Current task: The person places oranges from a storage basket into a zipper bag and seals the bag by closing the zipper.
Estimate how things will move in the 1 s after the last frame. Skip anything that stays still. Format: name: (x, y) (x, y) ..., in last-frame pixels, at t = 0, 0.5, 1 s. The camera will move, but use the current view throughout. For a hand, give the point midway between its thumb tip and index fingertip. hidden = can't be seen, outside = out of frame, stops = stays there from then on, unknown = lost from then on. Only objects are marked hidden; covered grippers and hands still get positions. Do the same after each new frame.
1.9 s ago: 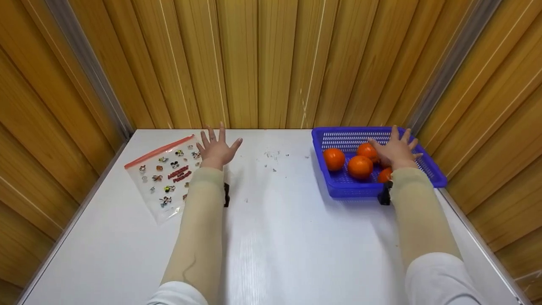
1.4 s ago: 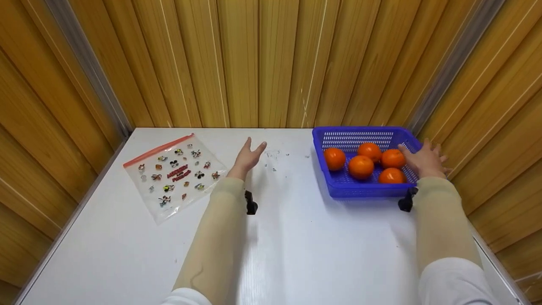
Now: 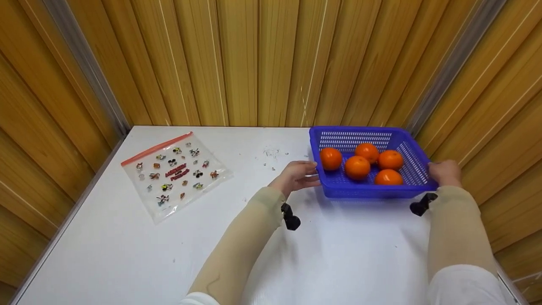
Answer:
left hand: (323, 168) (311, 167) unknown

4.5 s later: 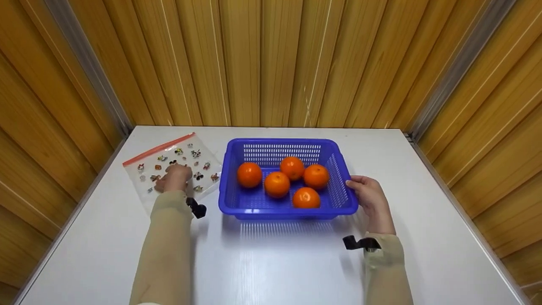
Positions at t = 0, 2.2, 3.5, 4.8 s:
clear cartoon-print zipper bag: (175, 174) (165, 194) (163, 193) (175, 186)
left hand: (182, 175) (178, 183) (205, 184) (206, 169)
right hand: (350, 182) (350, 182) (350, 182) (351, 168)

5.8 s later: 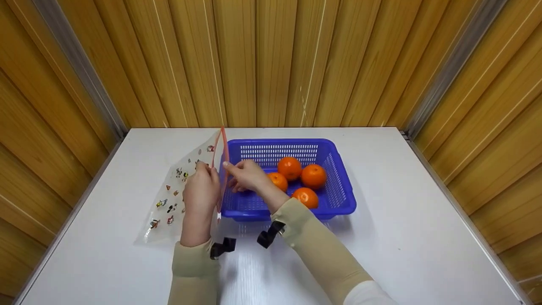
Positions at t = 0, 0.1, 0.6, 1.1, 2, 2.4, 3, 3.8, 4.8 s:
clear cartoon-print zipper bag: (182, 190) (182, 189) (186, 190) (200, 184) (209, 182) stops
left hand: (216, 174) (216, 174) (223, 173) (194, 164) (206, 163) stops
right hand: (230, 174) (231, 177) (234, 176) (249, 179) (255, 176) (257, 174) (283, 177) (300, 193) (297, 190)

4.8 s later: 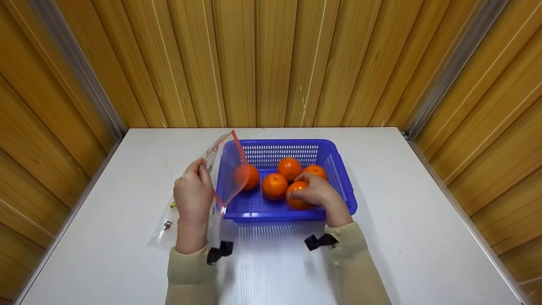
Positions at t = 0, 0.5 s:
orange: (300, 195) (289, 180)
right hand: (297, 191) (289, 174)

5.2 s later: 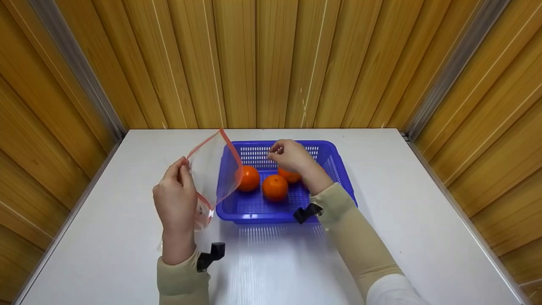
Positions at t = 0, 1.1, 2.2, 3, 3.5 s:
orange: hidden (313, 179) (314, 179) (308, 172) (295, 168)
right hand: (273, 158) (308, 171) (313, 182) (306, 169) (295, 165)

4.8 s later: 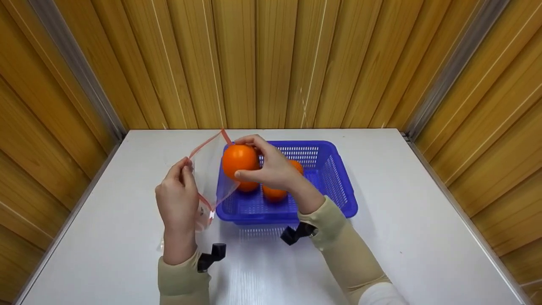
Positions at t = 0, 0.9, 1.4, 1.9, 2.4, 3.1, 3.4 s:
orange: (240, 163) (216, 184) (197, 188) stops
left hand: (191, 166) (192, 165) (189, 165) (183, 164) (177, 162) (187, 164) (189, 164)
right hand: (239, 162) (214, 184) (235, 171) (247, 185) (240, 179) (247, 175) (257, 166)

